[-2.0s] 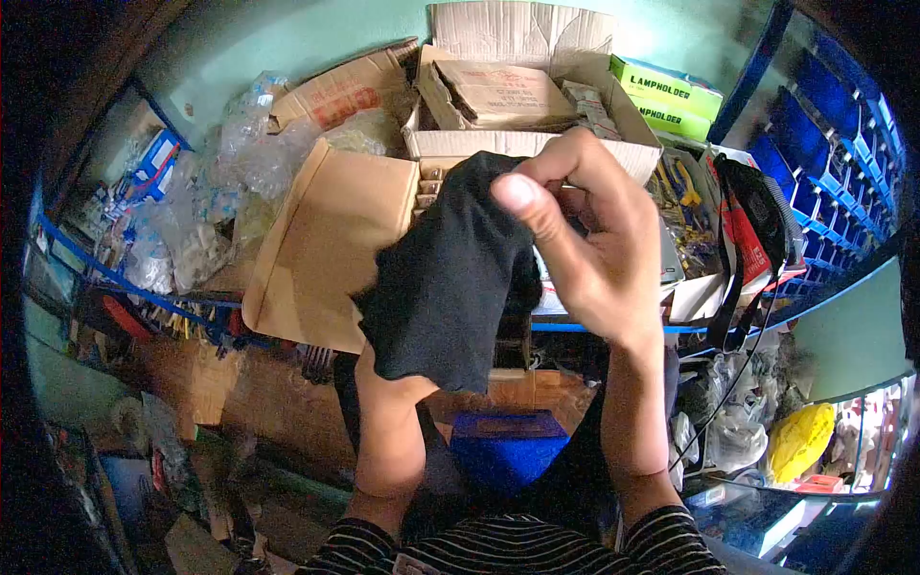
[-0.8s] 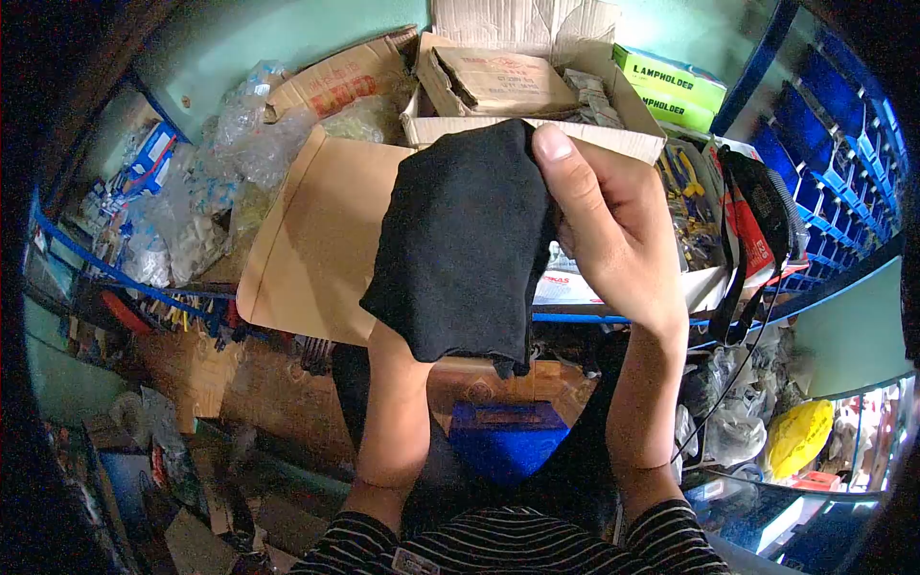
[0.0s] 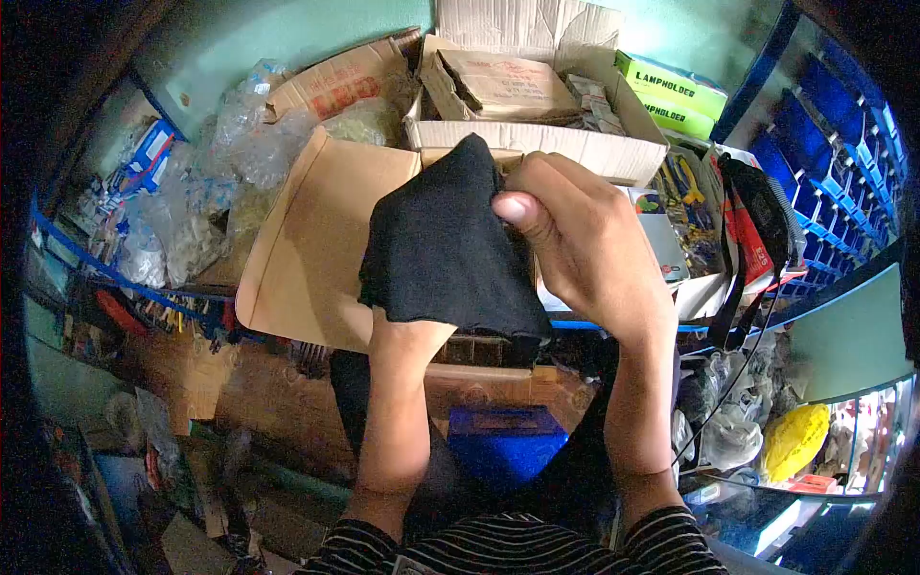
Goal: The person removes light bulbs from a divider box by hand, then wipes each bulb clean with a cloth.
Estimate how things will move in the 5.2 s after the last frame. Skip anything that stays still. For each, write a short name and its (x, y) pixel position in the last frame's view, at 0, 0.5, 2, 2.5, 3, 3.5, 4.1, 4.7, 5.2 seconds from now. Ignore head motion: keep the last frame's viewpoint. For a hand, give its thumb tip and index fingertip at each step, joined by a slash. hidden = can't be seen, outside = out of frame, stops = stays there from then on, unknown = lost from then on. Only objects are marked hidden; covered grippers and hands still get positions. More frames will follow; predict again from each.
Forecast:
black cloth: (448, 247) (417, 223) (424, 229) (316, 234) (294, 225) (318, 220) (395, 234) (402, 252) (400, 226)
small clear light bulb: hidden (530, 174) (684, 148) hidden hidden hidden hidden hidden hidden
small clear light bulb: hidden hidden hidden hidden hidden hidden (493, 162) (491, 186) (487, 147)
left hand: (503, 219)/(486, 189) (452, 193)/(458, 165) (403, 184)/(404, 147) (267, 195)/(286, 183) (296, 180)/(301, 160) (372, 182)/(383, 165) (430, 204)/(433, 185) (445, 181)/(445, 183) (436, 163)/(441, 170)
right hand: (502, 202)/(524, 197) (564, 177)/(574, 184) (685, 166)/(689, 169) (655, 175)/(655, 164) (450, 276)/(453, 260) (456, 257)/(455, 245) (518, 162)/(514, 153) (501, 197)/(511, 183) (508, 170)/(526, 157)

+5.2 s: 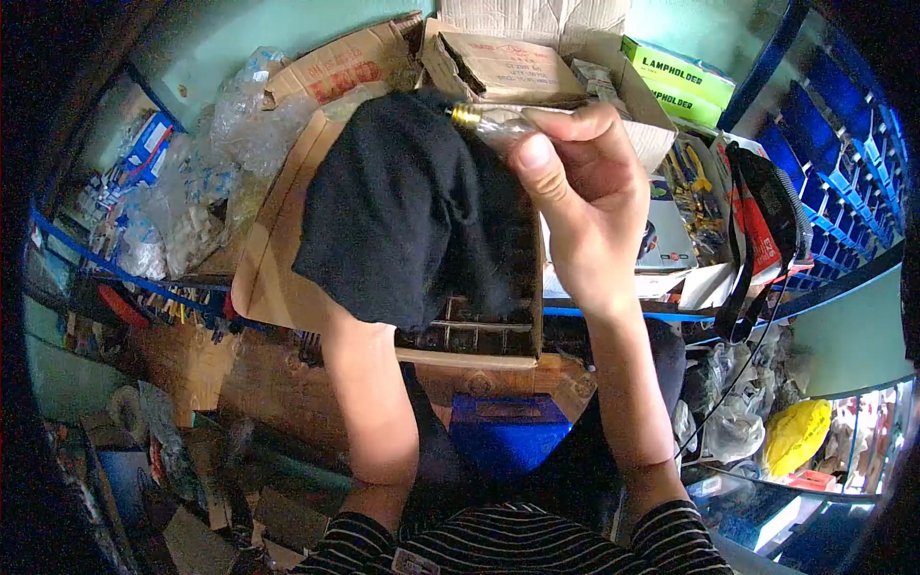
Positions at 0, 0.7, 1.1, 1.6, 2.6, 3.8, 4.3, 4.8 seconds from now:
black cloth: (400, 208) (394, 206) (431, 215) (438, 218) (484, 222) (431, 208) (479, 222) (436, 229)
small clear light bulb: (492, 124) (460, 140) (469, 121) (489, 140) hidden (404, 129) (550, 129) (477, 163)
left hand: (437, 141)/(443, 150) (412, 131)/(435, 150) (449, 137)/(475, 160) (465, 170)/(495, 197) (541, 188)/(523, 156) (448, 168)/(444, 136) (522, 202)/(507, 164) (510, 152)/(483, 145)
right hand: (514, 148)/(533, 135) (505, 155)/(494, 136) (495, 154)/(504, 138) (555, 130)/(542, 101) (541, 159)/(541, 142) (539, 203)/(530, 161) (566, 152)/(555, 141) (536, 187)/(527, 160)

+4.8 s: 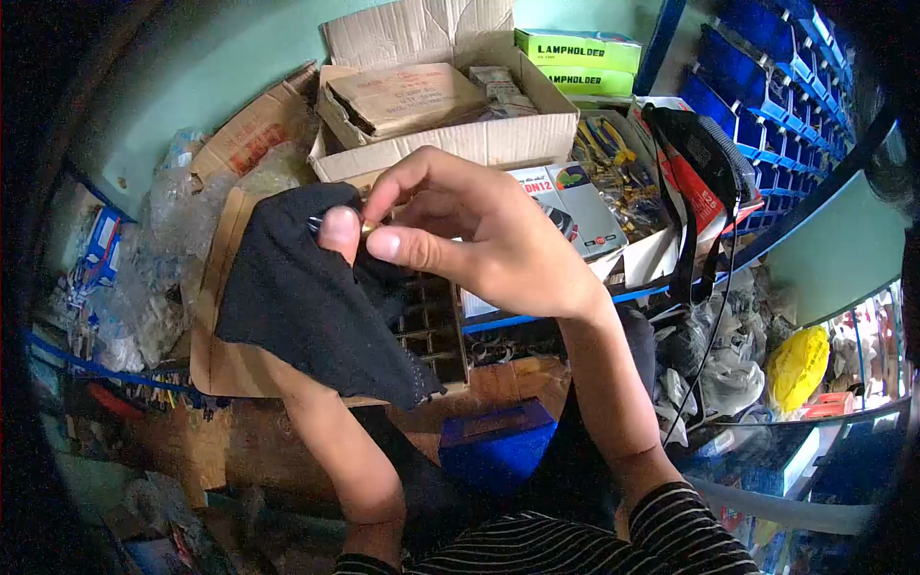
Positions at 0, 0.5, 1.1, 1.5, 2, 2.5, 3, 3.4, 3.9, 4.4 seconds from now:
black cloth: (313, 295) (353, 278) (322, 293) (376, 278) (361, 252) (346, 268) (282, 270) (248, 310) (213, 332) (243, 298)
small clear light bulb: (331, 226) (408, 175) (375, 209) hidden hidden hidden (617, 162) hidden hidden hidden
left hand: (355, 207)/(342, 202) (352, 286)/(337, 250) (371, 217)/(364, 203) (388, 301)/(387, 243) (382, 303)/(380, 254) (375, 233)/(371, 189) (255, 281)/(253, 253) (189, 297)/(192, 268) (176, 295)/(185, 258) (251, 270)/(269, 242)
right hand: (382, 234)/(377, 206) (433, 163)/(424, 151) (384, 186)/(409, 221) (436, 150)/(451, 189) (433, 152)/(436, 145) (411, 203)/(417, 190) (622, 144)/(628, 144) (550, 143)/(547, 127) (392, 348)/(379, 331) (378, 276)/(371, 262)

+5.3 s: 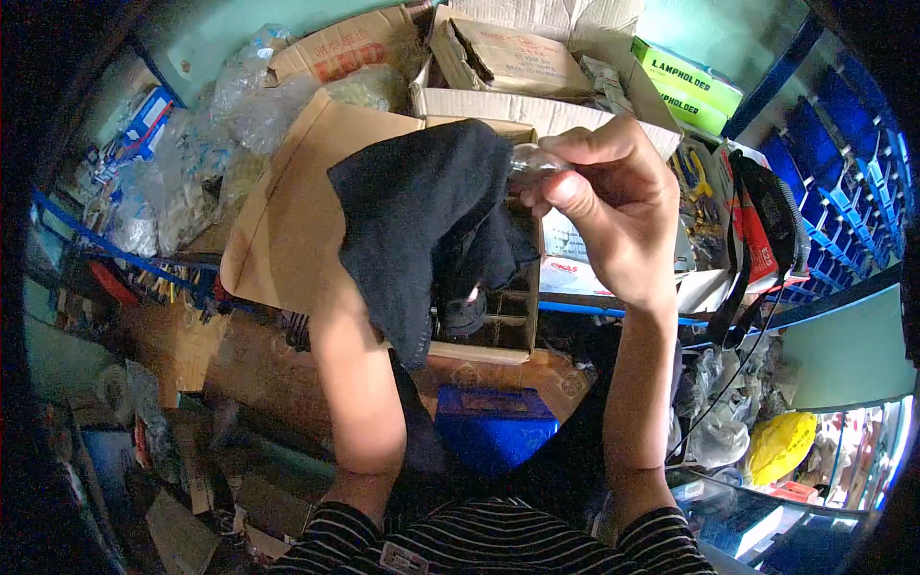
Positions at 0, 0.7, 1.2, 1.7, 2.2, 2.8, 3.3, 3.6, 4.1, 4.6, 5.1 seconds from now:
black cloth: (428, 223) (411, 237) (417, 194) (437, 225) (433, 197) (465, 209) (472, 198) (465, 202) (393, 172) (341, 152) (308, 170)
small clear light bulb: (529, 165) (516, 163) (544, 128) (524, 170) (498, 81) (522, 152) (557, 141) (546, 153) (684, 198) hidden hidden
left hand: (458, 172)/(461, 142) (452, 166)/(455, 129) (453, 157)/(451, 118) (493, 204)/(484, 153) (511, 166)/(492, 115) (523, 197)/(501, 136) (507, 183)/(507, 153) (491, 179)/(474, 153) (381, 143)/(356, 113) (350, 117)/(369, 93) (299, 124)/(316, 101)
right hand: (538, 183)/(551, 159) (546, 199)/(558, 162) (583, 139)/(582, 126) (533, 184)/(545, 165) (531, 143)/(545, 122) (536, 172)/(528, 121) (580, 148)/(579, 121) (598, 152)/(598, 127) (702, 192)/(708, 194) (504, 257)/(497, 240) (454, 272)/(451, 259)

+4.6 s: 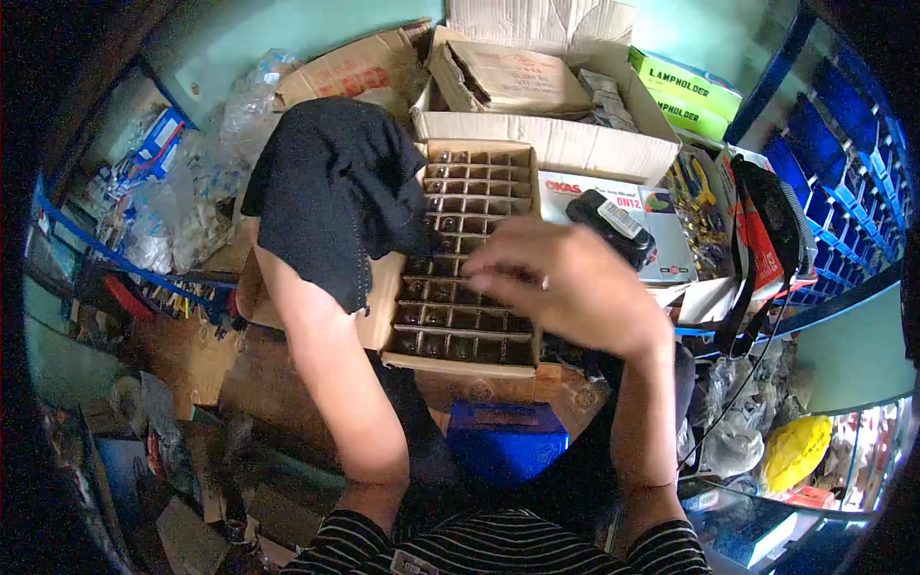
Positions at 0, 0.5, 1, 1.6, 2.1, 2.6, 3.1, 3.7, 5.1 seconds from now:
black cloth: (338, 187) (310, 201) (413, 218) (441, 228) (420, 265) (436, 218) (434, 214) (373, 229) (436, 195)
small clear light bulb: hidden hidden (515, 171) (514, 185) (512, 194) (524, 184) (498, 146) (341, 112) (448, 124)
left hand: (343, 154)/(360, 130) (299, 159)/(314, 137) (452, 191)/(461, 164) (466, 209)/(460, 178) (397, 217)/(450, 175) (478, 196)/(472, 162) (483, 191)/(488, 166) (381, 211)/(344, 147) (438, 160)/(430, 111)
right hand: (499, 278)/(492, 261) (454, 293)/(451, 280) (557, 160)/(541, 155) (518, 203)/(534, 168) (518, 210)/(516, 169) (532, 187)/(524, 164) (528, 173)/(517, 146) (635, 157)/(620, 116) (538, 192)/(523, 153)

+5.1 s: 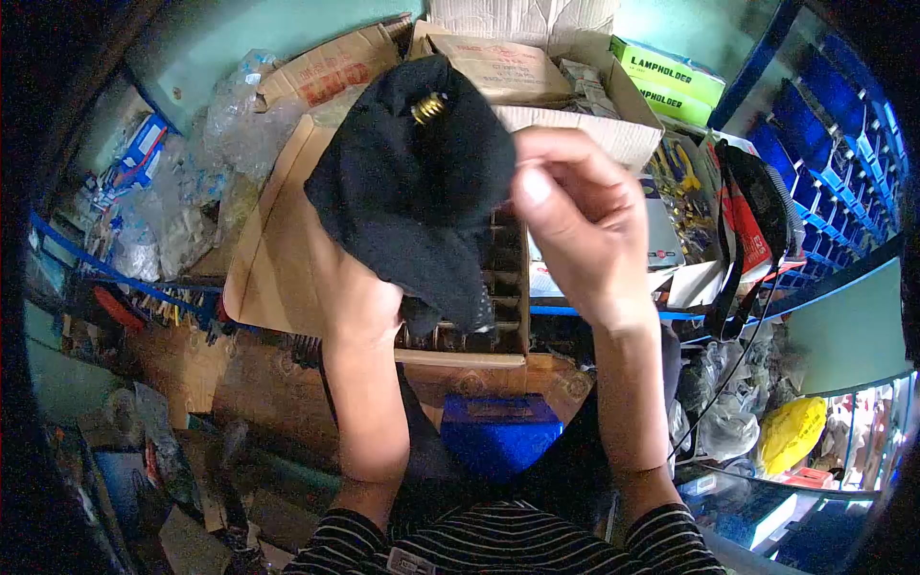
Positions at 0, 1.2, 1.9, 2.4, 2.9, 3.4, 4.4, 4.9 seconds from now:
black cloth: (417, 184) (449, 199) (435, 216) (477, 212) (470, 224) (456, 208) (462, 190) (444, 202)
small clear light bulb: (427, 114) hidden hidden hidden hidden hidden hidden (495, 140)
left hand: (418, 149)/(409, 102) (505, 218)/(469, 136) (454, 186)/(451, 149) (492, 210)/(481, 156) (489, 203)/(462, 152) (477, 225)/(437, 142) (506, 207)/(478, 155) (408, 176)/(397, 148)
right hand: (518, 176)/(502, 138) (532, 138)/(501, 124) (467, 217)/(483, 160) (522, 167)/(530, 190) (512, 200)/(518, 165) (527, 148)/(525, 137) (508, 180)/(520, 167) (549, 162)/(543, 139)

